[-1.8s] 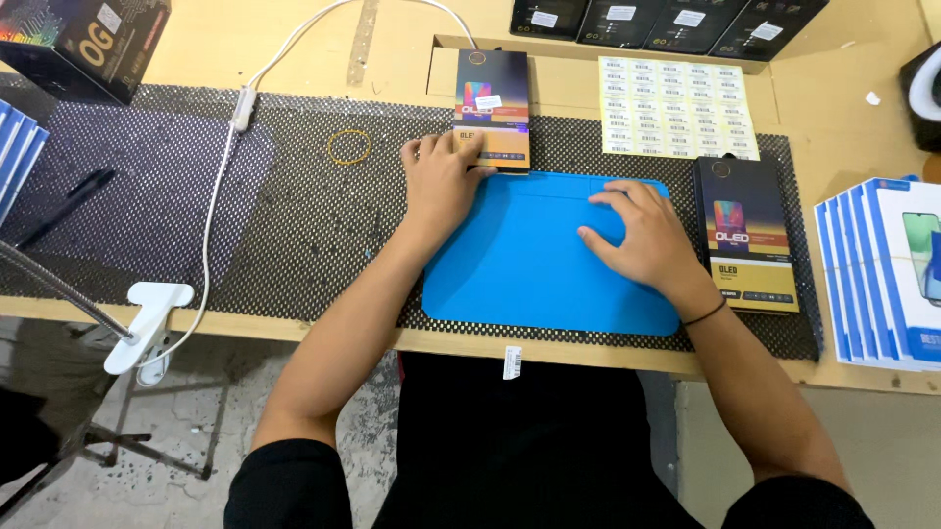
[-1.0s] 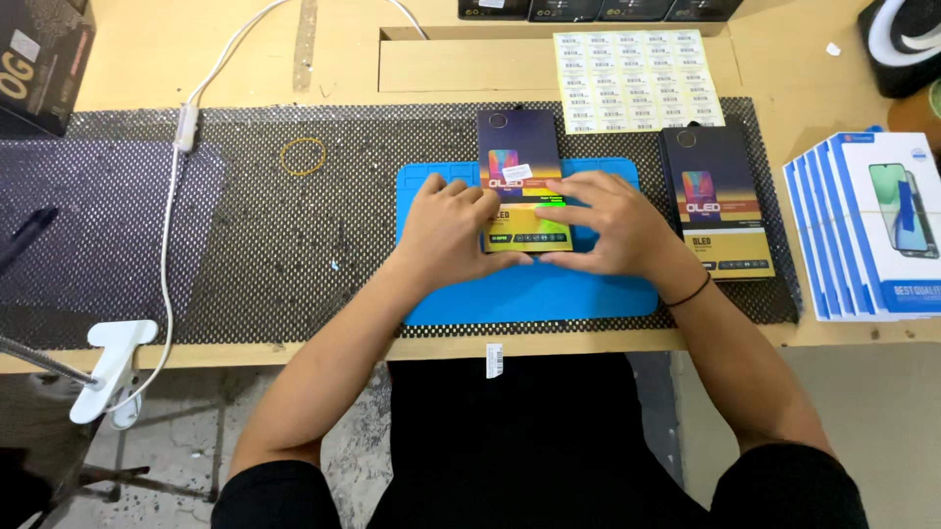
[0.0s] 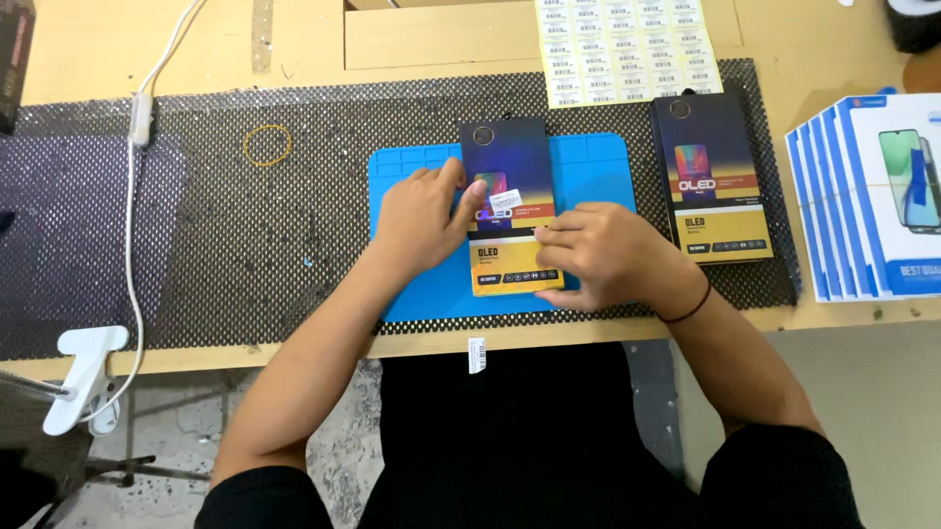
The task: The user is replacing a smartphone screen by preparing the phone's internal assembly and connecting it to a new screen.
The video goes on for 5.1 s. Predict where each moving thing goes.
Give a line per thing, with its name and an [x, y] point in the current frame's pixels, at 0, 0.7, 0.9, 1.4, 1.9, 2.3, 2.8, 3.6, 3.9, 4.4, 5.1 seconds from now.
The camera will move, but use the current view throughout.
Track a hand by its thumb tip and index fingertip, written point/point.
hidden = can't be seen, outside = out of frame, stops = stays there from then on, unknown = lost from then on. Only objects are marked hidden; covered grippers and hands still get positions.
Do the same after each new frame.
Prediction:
purple and gold OLED flip-lid box: [510, 206] [492, 238] [489, 250] [506, 214] [511, 213] [524, 216] [505, 222] stops
black phone screen assembly: hidden hidden [493, 268] [493, 268] [493, 268] [536, 222] [560, 245] [438, 142] [474, 83] [456, 75] [479, 68]
left hand: [481, 188]/[458, 189] [466, 174]/[455, 209] [469, 167]/[463, 205] [484, 198]/[453, 204] [470, 191]/[457, 197] [470, 185]/[457, 197] [500, 204]/[489, 220] [458, 173]/[454, 147] [483, 206]/[491, 174] [504, 221]/[491, 210] [513, 237]/[490, 175]
right hand: [537, 293]/[541, 260] [545, 292]/[538, 255] [559, 243]/[540, 210] [549, 71]/[531, 55] [503, 146]/[504, 133] [496, 128]/[515, 133] [536, 124]/[530, 124] [484, 206]/[482, 193] [510, 182]/[504, 166] [514, 181]/[510, 168] [517, 178]/[518, 166]

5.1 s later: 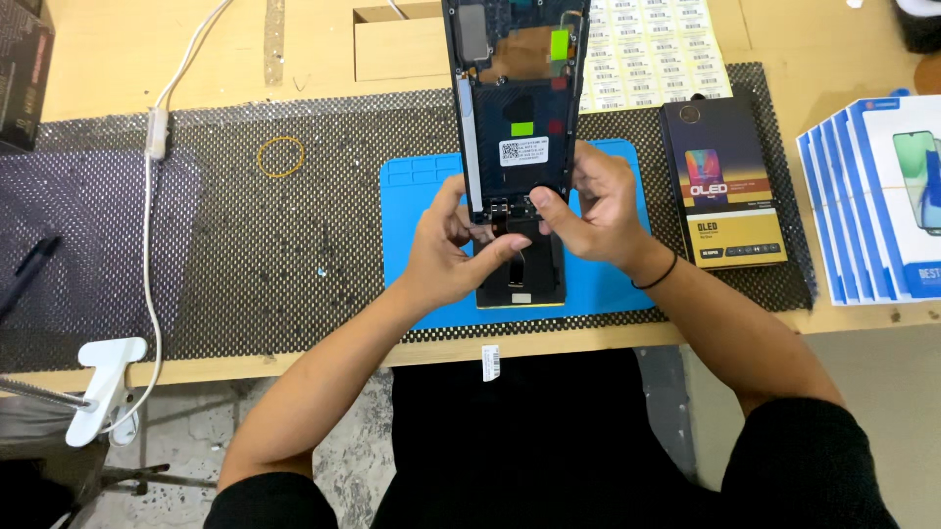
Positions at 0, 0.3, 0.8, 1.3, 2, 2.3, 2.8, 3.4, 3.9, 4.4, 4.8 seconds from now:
black phone screen assembly: [518, 100] [555, 71] [549, 75] [544, 77] [535, 82] [511, 93] [495, 113] [493, 147] [508, 114] [488, 116] [486, 117]
left hand: [526, 246]/[503, 185] [531, 249]/[485, 166] [549, 273]/[546, 263] [543, 280]/[537, 256] [541, 277]/[536, 254] [513, 230]/[510, 209] [511, 234]/[501, 190] [503, 240]/[492, 182] [500, 222]/[488, 154] [498, 212]/[480, 157] [493, 208]/[482, 167]
right hand: [531, 188]/[531, 176] [562, 153]/[555, 142] [556, 157]/[549, 138] [551, 155]/[546, 130] [543, 160]/[537, 136] [530, 164]/[528, 163] [531, 172]/[523, 172] [528, 177]/[509, 180] [538, 176]/[515, 154] [536, 182]/[506, 169] [527, 198]/[503, 182]

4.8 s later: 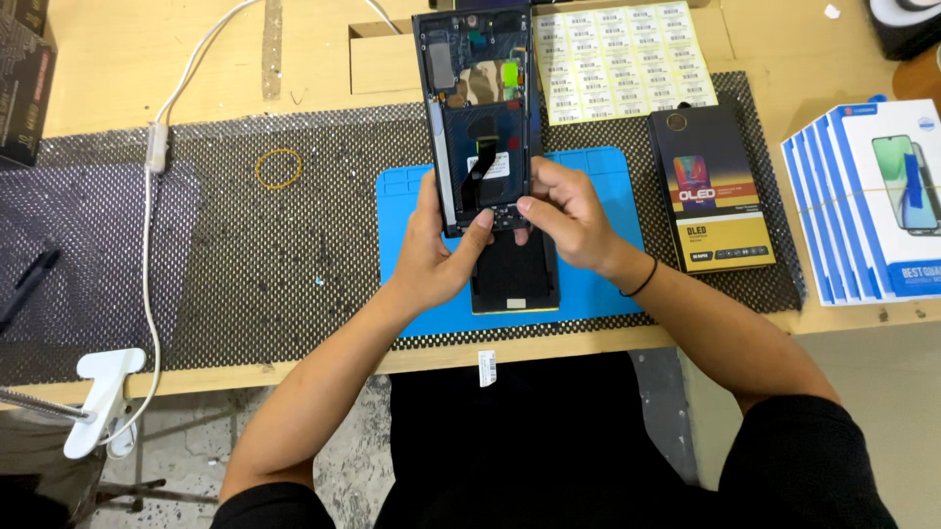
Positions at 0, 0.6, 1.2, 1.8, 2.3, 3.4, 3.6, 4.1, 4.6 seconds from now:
black phone screen assembly: [478, 126] [497, 159] [471, 202] [470, 205] [467, 207] [484, 193] [481, 195] stops
left hand: [487, 214]/[475, 175] [498, 216]/[472, 186] [433, 197]/[451, 179] [456, 205]/[456, 182] [431, 199]/[455, 165] [448, 205]/[464, 187] [444, 201]/[469, 195] stops
right hand: [520, 204]/[496, 189] [527, 176]/[517, 160] [500, 207]/[491, 193] [502, 212]/[490, 198] [504, 216]/[495, 203] [514, 196]/[500, 184] [511, 198]/[498, 188] [507, 202]/[497, 192] [506, 202]/[496, 195]

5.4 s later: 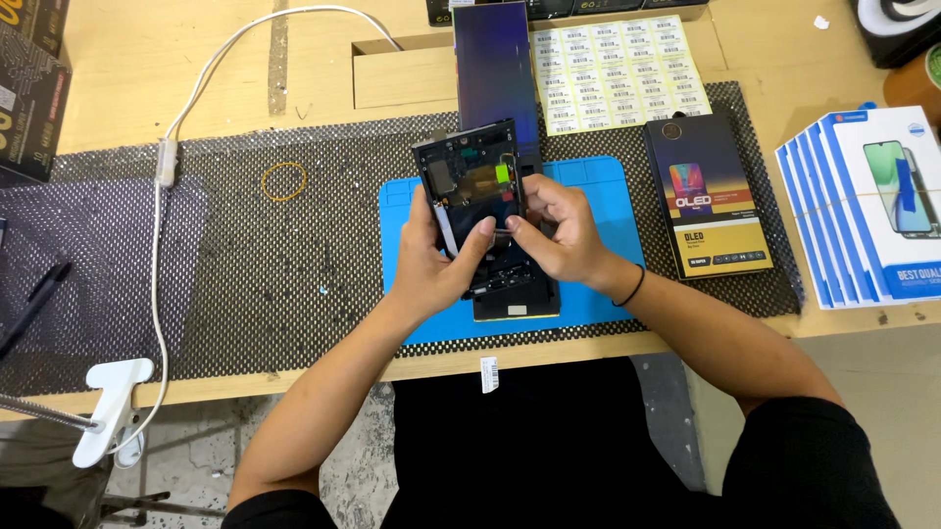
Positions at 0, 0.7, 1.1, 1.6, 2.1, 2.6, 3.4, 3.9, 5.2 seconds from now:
black phone screen assembly: [475, 210] [482, 218] [483, 219] [473, 217] [476, 218] [478, 221] [479, 222] [495, 230] [484, 225]
left hand: [487, 215]/[473, 193] [488, 218]/[475, 204] [492, 213]/[479, 203] [464, 200]/[462, 185] [482, 203]/[472, 188] [483, 210]/[473, 194] [486, 212]/[477, 200] [464, 212]/[480, 206] [462, 214]/[476, 192]
right hand: [507, 217]/[497, 206] [512, 199]/[511, 214] [511, 197]/[521, 171] [522, 193]/[523, 147] [484, 254]/[490, 219] [486, 260]/[487, 268] [496, 278]/[492, 290] [480, 234]/[488, 233] [493, 218]/[492, 196]

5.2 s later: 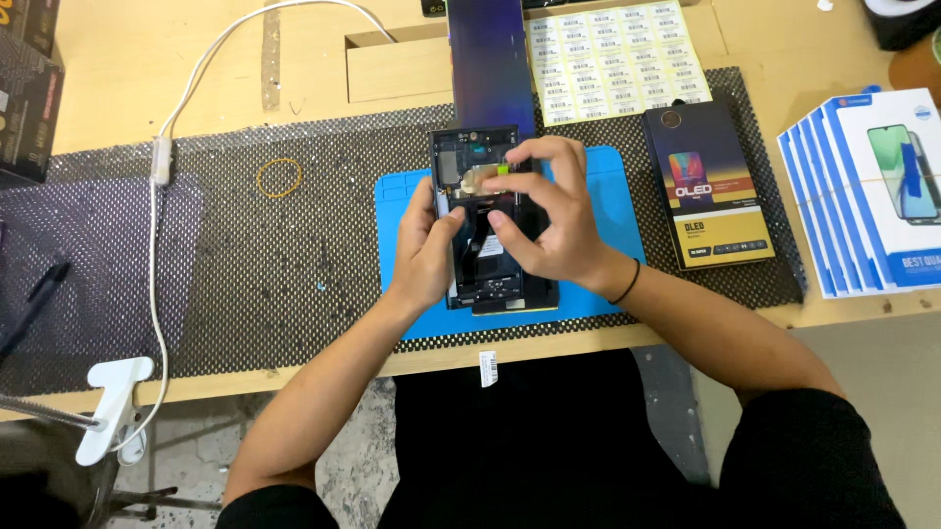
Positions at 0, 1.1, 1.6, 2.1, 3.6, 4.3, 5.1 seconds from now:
black phone screen assembly: [479, 217] [489, 196] [502, 221] [507, 193] [493, 160] [478, 142] [481, 141]
clear protective film with OLED print: hidden hidden hidden [508, 197] [506, 167] [532, 178] [533, 178]
left hand: [458, 206]/[471, 184] [488, 213]/[481, 169] [486, 233]/[484, 161] [501, 233]/[503, 196] [509, 232]/[484, 193] [501, 228]/[475, 169] [501, 228]/[480, 170]
right hand: [488, 209]/[487, 187] [531, 162]/[538, 108] [521, 174]/[527, 96] [539, 143]/[559, 109] [569, 121]/[563, 120] [615, 122]/[606, 121] [613, 126]/[603, 127]

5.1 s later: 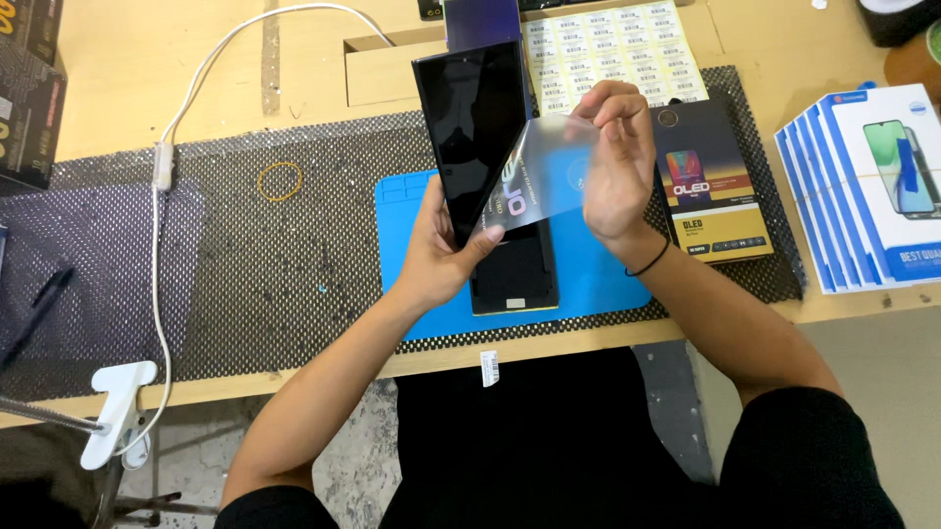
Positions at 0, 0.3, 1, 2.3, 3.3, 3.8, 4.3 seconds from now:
black phone screen assembly: [479, 143] [480, 141] [480, 141] [443, 119] [432, 111] stops
clear protective film with OLED print: [531, 178] [532, 179] [530, 177] [521, 178] [485, 210] [446, 277] [444, 280]
left hand: [500, 228]/[479, 171] [500, 229]/[478, 169] [499, 226]/[478, 170] [478, 211]/[444, 143] [470, 216]/[418, 136] [469, 218]/[412, 137] [456, 216]/[402, 128]
right hand: [609, 125]/[599, 126] [606, 126]/[595, 127] [606, 133]/[596, 129] [617, 141]/[605, 141] [537, 265]/[544, 250] [483, 333]/[458, 354] [486, 344]/[450, 358]

